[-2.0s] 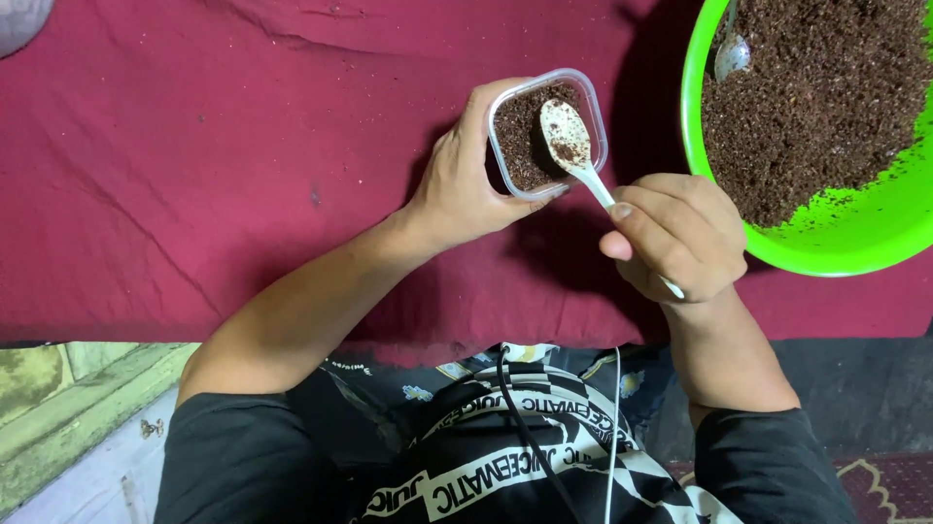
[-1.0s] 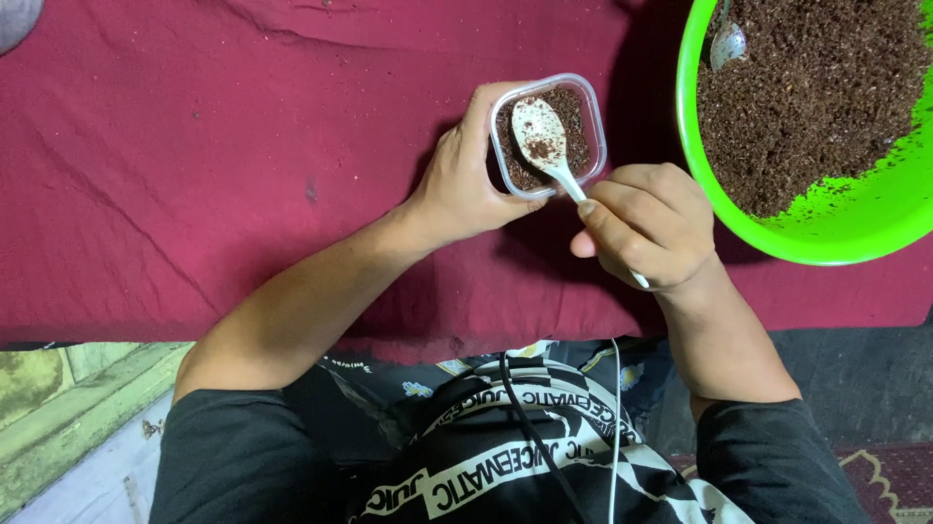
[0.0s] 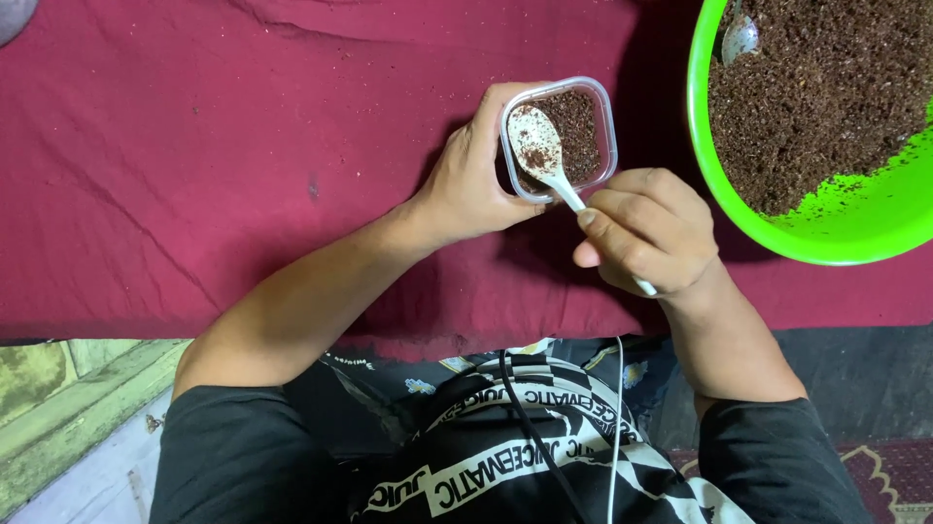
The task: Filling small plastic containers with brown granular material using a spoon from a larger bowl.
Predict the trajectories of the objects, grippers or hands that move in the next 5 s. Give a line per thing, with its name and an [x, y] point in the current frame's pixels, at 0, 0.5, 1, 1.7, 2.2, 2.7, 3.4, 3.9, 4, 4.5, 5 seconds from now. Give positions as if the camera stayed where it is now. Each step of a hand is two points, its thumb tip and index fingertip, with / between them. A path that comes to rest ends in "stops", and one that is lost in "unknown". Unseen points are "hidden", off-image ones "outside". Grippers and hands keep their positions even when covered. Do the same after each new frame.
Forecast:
small clear plastic container: [558, 140] [559, 153] [566, 169] [779, 158] [750, 156] [652, 151] [587, 122] [592, 145] [595, 147] [596, 147] [594, 133]
white plastic spoon: [573, 199] [612, 187] [690, 165] [917, 193] [896, 176] [847, 161] [702, 151] [691, 153] [698, 153] [697, 163] [705, 152]
left hand: [571, 198]/[540, 93] [568, 215]/[551, 101] [567, 233]/[570, 114] [763, 229]/[796, 101] [734, 230]/[767, 90] [645, 223]/[658, 91] [595, 196]/[580, 56] [595, 216]/[591, 81] [597, 220]/[592, 83] [595, 219]/[592, 82] [599, 207]/[576, 69]
right hand: [576, 254]/[590, 222] [657, 215]/[645, 195] [772, 185]/[749, 172] outside outside [928, 187]/[878, 168] [751, 205]/[731, 177] [764, 139]/[744, 149] [769, 134]/[748, 141] [761, 144]/[742, 149] [770, 154]/[750, 148]

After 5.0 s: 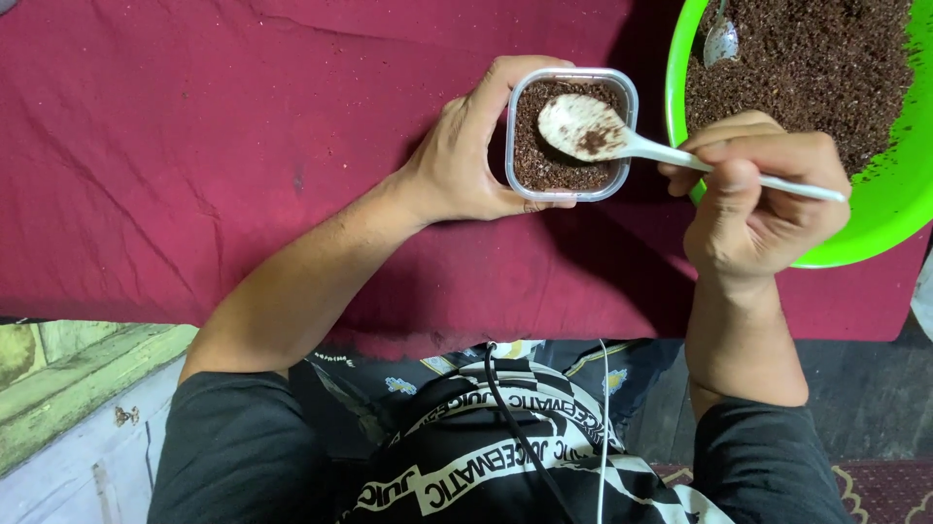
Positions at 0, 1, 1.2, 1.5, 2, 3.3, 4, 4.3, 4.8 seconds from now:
small clear plastic container: [571, 134] [591, 145] [644, 138] [727, 147] [670, 145] [540, 139] stops
white plastic spoon: [674, 156] [826, 145] [897, 167] [833, 210] [856, 195] [619, 156] [620, 175] [616, 184] [606, 192]
left hand: [575, 207]/[556, 71] [587, 215]/[590, 80] [635, 216]/[652, 78] [716, 216]/[737, 91] [662, 219]/[675, 86] [549, 205]/[524, 74] [557, 203]/[528, 73] [553, 208]/[523, 77] [551, 210]/[523, 76]
right hand: [732, 158]/[716, 154] outside/[890, 155] outside [869, 205]/[853, 220] [909, 185]/[890, 197] [670, 154]/[663, 163] [665, 186]/[663, 185] [660, 210]/[653, 203] [624, 231]/[633, 212]

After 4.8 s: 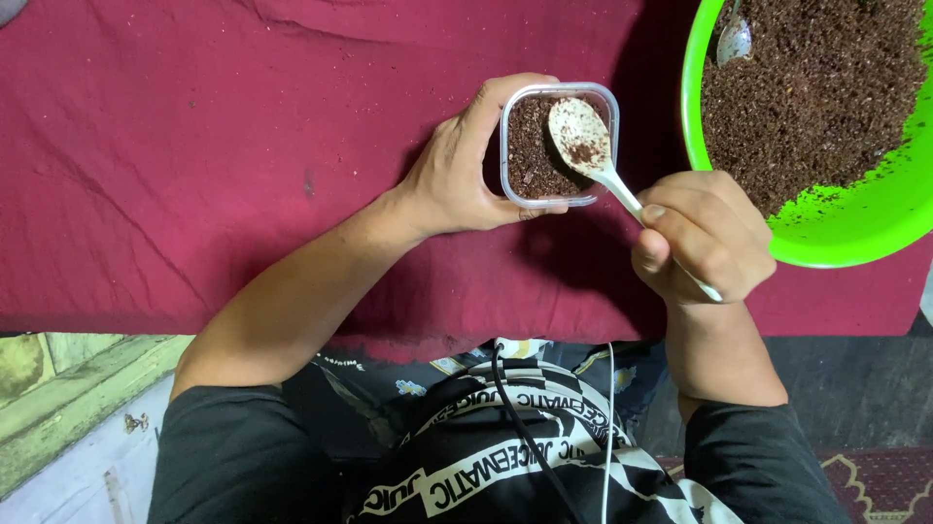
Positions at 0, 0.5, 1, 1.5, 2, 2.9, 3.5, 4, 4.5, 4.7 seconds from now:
small clear plastic container: [560, 146] [566, 159] [568, 184] [557, 201] [550, 159] [540, 168] [532, 168] [534, 174] [532, 210] [531, 213]
white plastic spoon: [625, 198] [620, 213] [637, 196] [629, 183] [619, 175] [609, 186] [615, 195] [605, 191] [602, 202] [618, 193]
left hand: [566, 214]/[539, 82] [568, 226]/[556, 94] [561, 247]/[571, 123] [530, 263]/[585, 149] [495, 170]/[569, 87] [500, 114]/[568, 119] [488, 100]/[562, 125] [497, 106]/[568, 133] [524, 133]/[570, 183] [527, 136]/[575, 193]
right hand: [645, 237]/[652, 217] [665, 238]/[654, 224] [698, 195]/[677, 187] [688, 175]/[665, 173] [680, 192]/[662, 181] [660, 184]/[645, 186] [669, 191]/[656, 187] [656, 185]/[642, 181] [649, 195]/[631, 191] [669, 185]/[648, 179]

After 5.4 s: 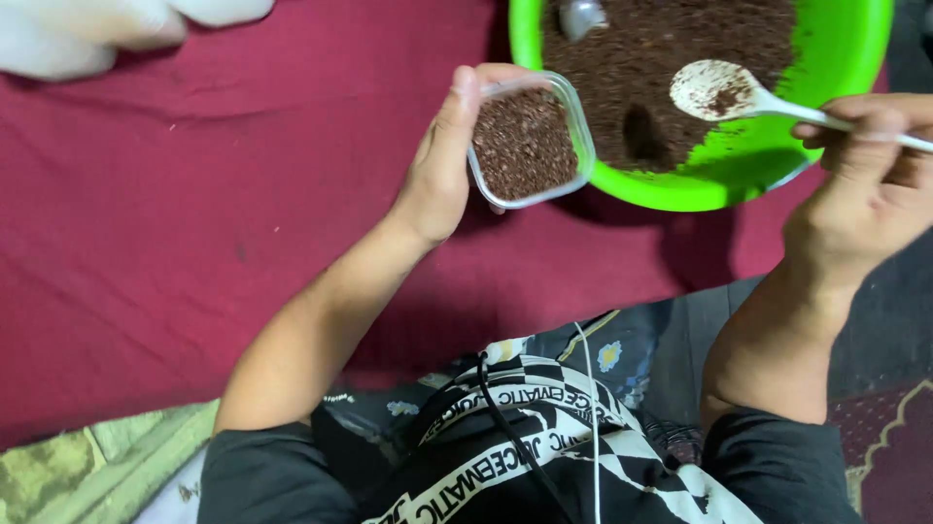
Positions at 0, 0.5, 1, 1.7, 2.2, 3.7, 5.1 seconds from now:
small clear plastic container: [529, 140] [594, 115] [595, 122] [428, 168] [338, 174] [356, 186] [446, 289]
white plastic spoon: [797, 111] [718, 130] [780, 115] [531, 155] [445, 176] [441, 161] [555, 273]
left hand: [459, 80]/[536, 84] [539, 64]/[587, 64] [546, 71]/[594, 74] [353, 131]/[440, 109] [252, 151]/[359, 123] [271, 159]/[387, 139] [352, 248]/[469, 228]
right hand: [886, 115]/[844, 113] [751, 115]/[738, 130] [846, 95]/[820, 112] [591, 227]/[581, 184] [480, 165]/[485, 164] [480, 151]/[480, 147] [622, 256]/[597, 258]

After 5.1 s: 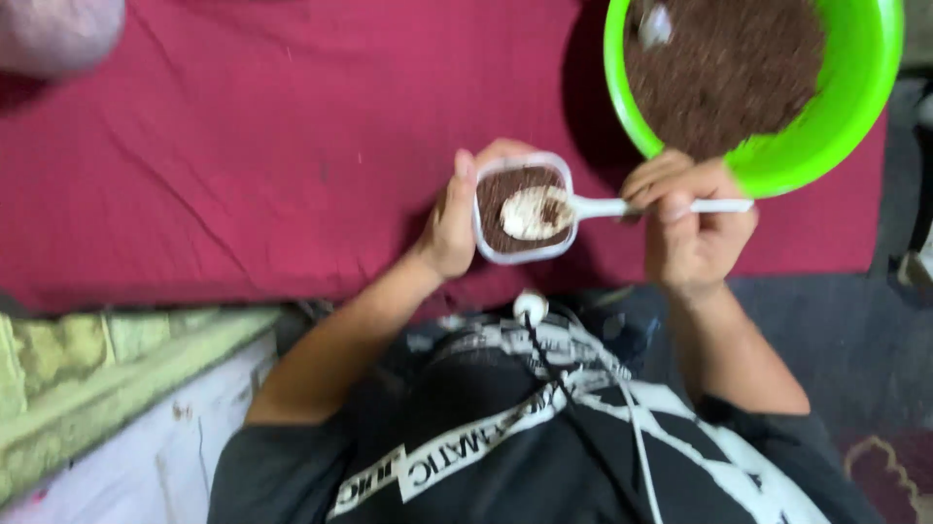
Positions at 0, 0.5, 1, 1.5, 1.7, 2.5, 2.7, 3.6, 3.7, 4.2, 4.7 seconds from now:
small clear plastic container: [523, 208] [532, 224] [488, 124] [482, 91] [487, 84] [512, 80] [513, 82] [542, 89] [569, 85] [660, 89] [642, 91]
white plastic spoon: [615, 208] [610, 225] [544, 121] [536, 109] [568, 91] [540, 103] [541, 106] [610, 109] [689, 113] [779, 114] [789, 113]
left hand: [460, 158]/[550, 164] [467, 173]/[560, 182] [443, 71]/[520, 86] [429, 49]/[499, 58] [443, 69]/[502, 37] [526, 138]/[505, 24] [528, 139]/[506, 26] [547, 146]/[530, 45] [572, 145]/[562, 37] [652, 147]/[657, 39] [638, 149]/[639, 42]
right hand: [677, 194]/[650, 202] [669, 211]/[640, 217] [582, 121]/[568, 120] [563, 115]/[553, 113] [606, 107]/[597, 101] [554, 134]/[557, 122] [555, 134]/[560, 126] [650, 131]/[631, 123] [732, 139]/[714, 131] [793, 115]/[793, 115] [820, 109]/[816, 112]

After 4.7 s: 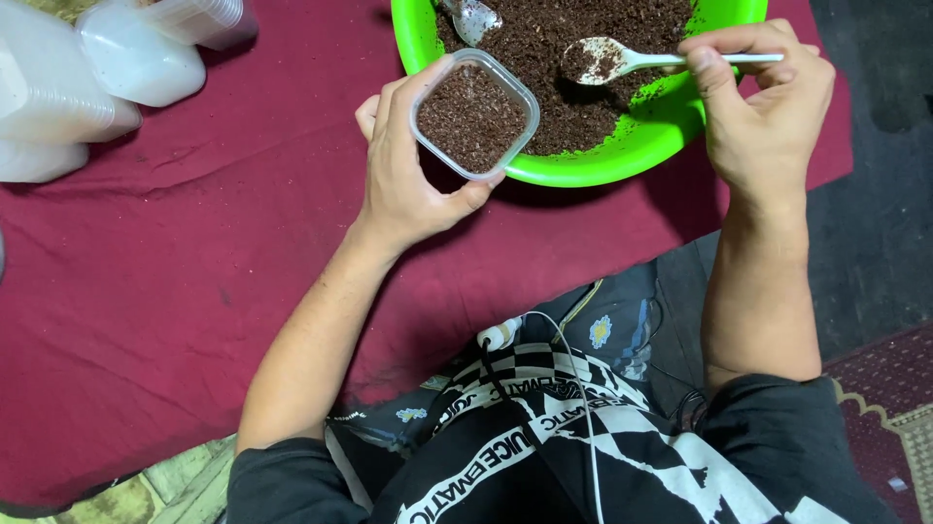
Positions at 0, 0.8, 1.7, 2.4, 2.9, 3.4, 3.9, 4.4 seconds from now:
small clear plastic container: [474, 115] [359, 156] [316, 167] [330, 179] [334, 195] [343, 231] [330, 195] [327, 176]
white plastic spoon: [663, 60] [406, 131] [365, 184] [358, 170] [375, 174] [386, 186] [376, 164] [370, 180]
left hand: [500, 173]/[445, 68] [403, 205]/[308, 116] [363, 214]/[263, 132] [373, 234]/[284, 136] [367, 246]/[299, 148] [353, 282]/[341, 180] [364, 249]/[294, 148] [379, 226]/[270, 139]
right hand: [693, 43]/[692, 47] [440, 171]/[442, 151] [388, 185]/[400, 177] [381, 168]/[391, 159] [388, 150]/[403, 147] [391, 159]/[408, 160] [385, 139]/[406, 136] [399, 196]/[411, 172]

